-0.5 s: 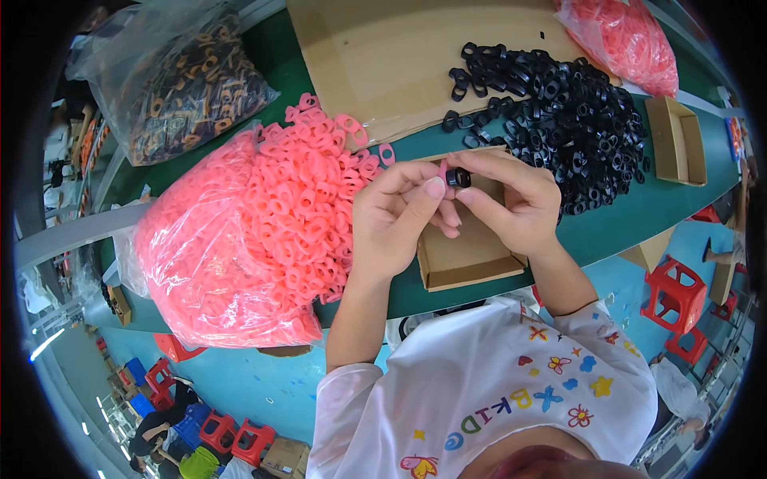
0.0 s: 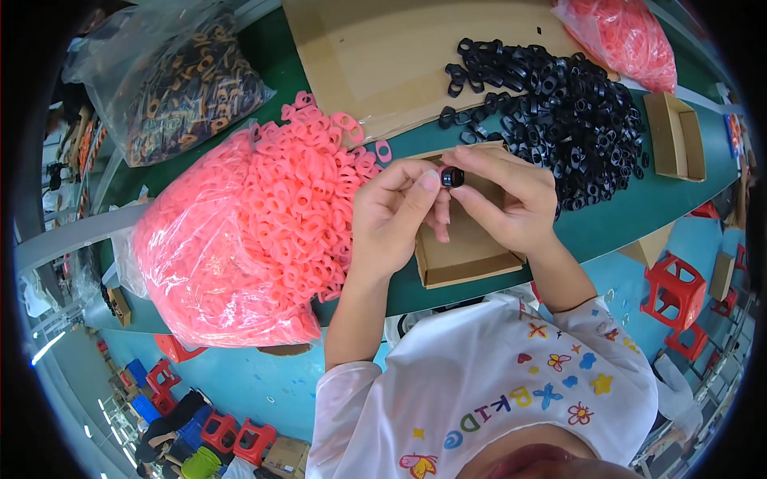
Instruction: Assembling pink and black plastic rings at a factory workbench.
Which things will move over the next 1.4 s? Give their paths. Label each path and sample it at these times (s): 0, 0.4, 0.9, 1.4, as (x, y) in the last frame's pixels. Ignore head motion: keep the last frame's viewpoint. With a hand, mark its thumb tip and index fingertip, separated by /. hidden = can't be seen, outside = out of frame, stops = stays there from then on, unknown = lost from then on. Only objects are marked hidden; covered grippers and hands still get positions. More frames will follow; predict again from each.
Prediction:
left hand: (427, 173)/(444, 177) (440, 189)/(445, 176) (430, 180)/(448, 182) (439, 194)/(439, 167)
right hand: (457, 189)/(452, 151) (468, 190)/(457, 157) (469, 188)/(469, 189) (517, 134)/(519, 114)

